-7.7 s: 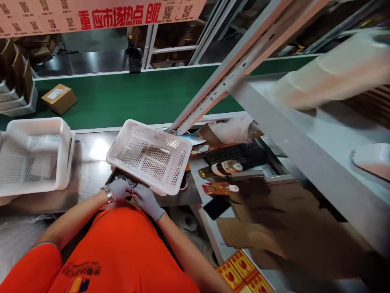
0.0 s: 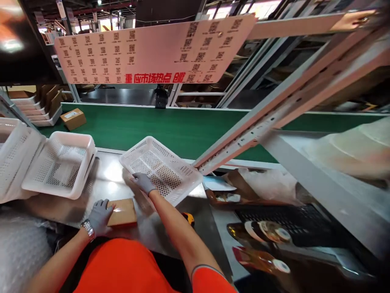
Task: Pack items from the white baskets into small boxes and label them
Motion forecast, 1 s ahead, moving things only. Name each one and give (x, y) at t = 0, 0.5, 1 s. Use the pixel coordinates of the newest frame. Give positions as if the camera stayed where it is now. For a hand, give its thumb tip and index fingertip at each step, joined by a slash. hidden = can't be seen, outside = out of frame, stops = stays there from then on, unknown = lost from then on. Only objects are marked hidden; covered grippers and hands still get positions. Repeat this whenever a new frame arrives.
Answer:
small brown cardboard box: (121, 212) (123, 203) (120, 202)
white shipping label: hidden (140, 205) (143, 215)
left hand: (111, 230)/(114, 204) (123, 195)/(121, 189) (147, 231)/(145, 230)

